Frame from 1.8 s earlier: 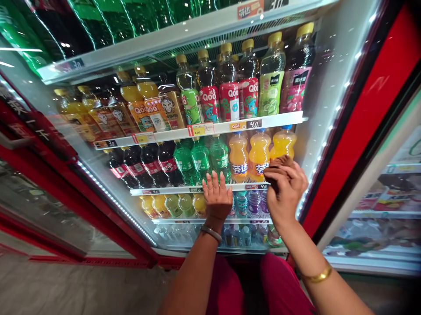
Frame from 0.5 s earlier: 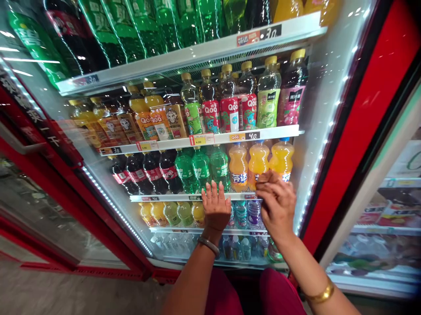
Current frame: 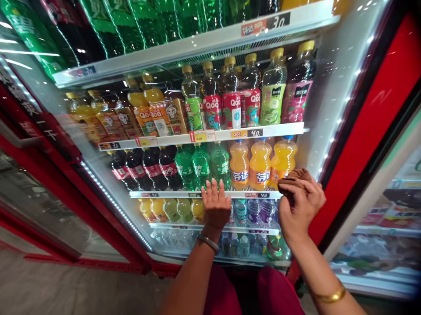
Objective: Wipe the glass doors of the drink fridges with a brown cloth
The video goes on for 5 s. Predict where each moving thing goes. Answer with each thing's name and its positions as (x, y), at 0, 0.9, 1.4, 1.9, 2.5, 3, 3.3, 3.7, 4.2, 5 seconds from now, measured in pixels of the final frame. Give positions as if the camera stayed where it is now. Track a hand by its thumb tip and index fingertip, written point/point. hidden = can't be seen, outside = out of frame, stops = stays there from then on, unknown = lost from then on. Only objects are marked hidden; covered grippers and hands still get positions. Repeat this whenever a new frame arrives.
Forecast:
brown cloth: (293, 183) (251, 209) (239, 202) (238, 186) (260, 178) (295, 177) (241, 197) (291, 178) (297, 193) (310, 171)
right hand: (284, 194)/(279, 189) (255, 219)/(246, 216) (245, 213)/(235, 210) (240, 199)/(231, 194) (244, 195)/(244, 184) (279, 190)/(280, 179) (244, 212)/(235, 205) (275, 191)/(276, 178) (285, 203)/(290, 192) (296, 180)/(298, 170)

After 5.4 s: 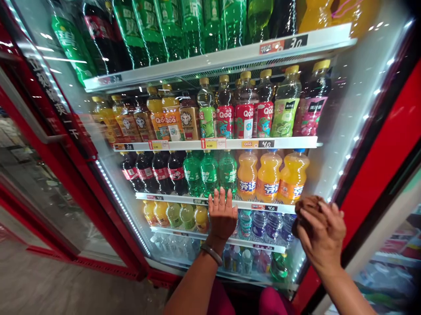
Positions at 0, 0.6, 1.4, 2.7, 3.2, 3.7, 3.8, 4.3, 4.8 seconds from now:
brown cloth: (309, 211) (269, 201) (244, 197) (263, 127) (266, 7) (272, 12) outside outside (259, 40)
left hand: (231, 205)/(229, 190) (231, 205)/(228, 190) (229, 207)/(229, 192) (254, 136)/(272, 100) (266, 32)/outside (262, 48)/outside (256, 10)/outside outside (247, 65)/(265, 36)
right hand: (296, 219)/(304, 210) (270, 212)/(265, 209) (253, 211)/(242, 206) (266, 112)/(264, 73) outside (292, 1)/outside (293, 1)/outside (293, 3)/outside outside

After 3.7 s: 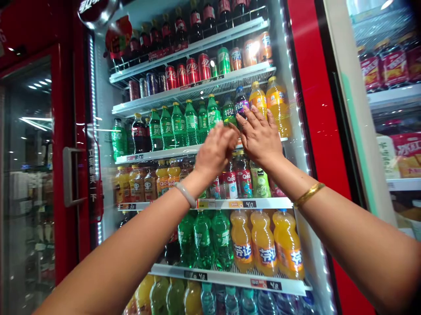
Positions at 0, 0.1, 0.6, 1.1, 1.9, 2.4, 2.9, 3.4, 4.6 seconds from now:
brown cloth: (230, 137) (218, 122) (207, 114) (226, 148) (208, 127) (200, 138) (220, 165) (227, 176) (207, 155)
left hand: (229, 150)/(235, 134) (223, 135)/(223, 115) (214, 128)/(213, 111) (222, 158)/(228, 147) (214, 139)/(213, 121) (206, 150)/(206, 135) (219, 176)/(225, 167) (223, 184)/(230, 173) (211, 167)/(208, 151)
right hand: (240, 132)/(236, 115) (240, 133)/(236, 116) (241, 133)/(237, 116) (242, 133)/(237, 116) (245, 133)/(236, 117) (245, 134)/(234, 119) (243, 137)/(236, 117) (235, 154)/(235, 130) (238, 154)/(234, 131)

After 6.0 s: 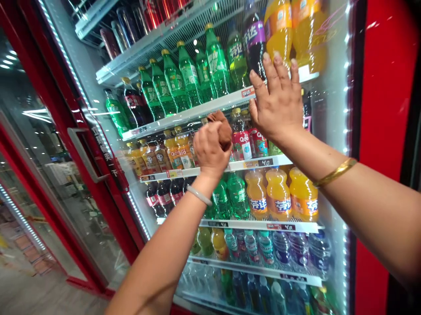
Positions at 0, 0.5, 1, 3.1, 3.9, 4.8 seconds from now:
brown cloth: (222, 129) (225, 126) (256, 178) (297, 239) (281, 219) (294, 252)
left hand: (226, 139)/(220, 122) (231, 140)/(229, 124) (251, 188)/(259, 175) (266, 250)/(265, 225) (283, 259)/(256, 222) (284, 260)/(257, 221)
right hand: (251, 101)/(249, 71) (255, 132)/(252, 101) (259, 133)/(252, 107) (305, 243)/(297, 231) (290, 233)/(281, 220) (305, 253)/(294, 240)

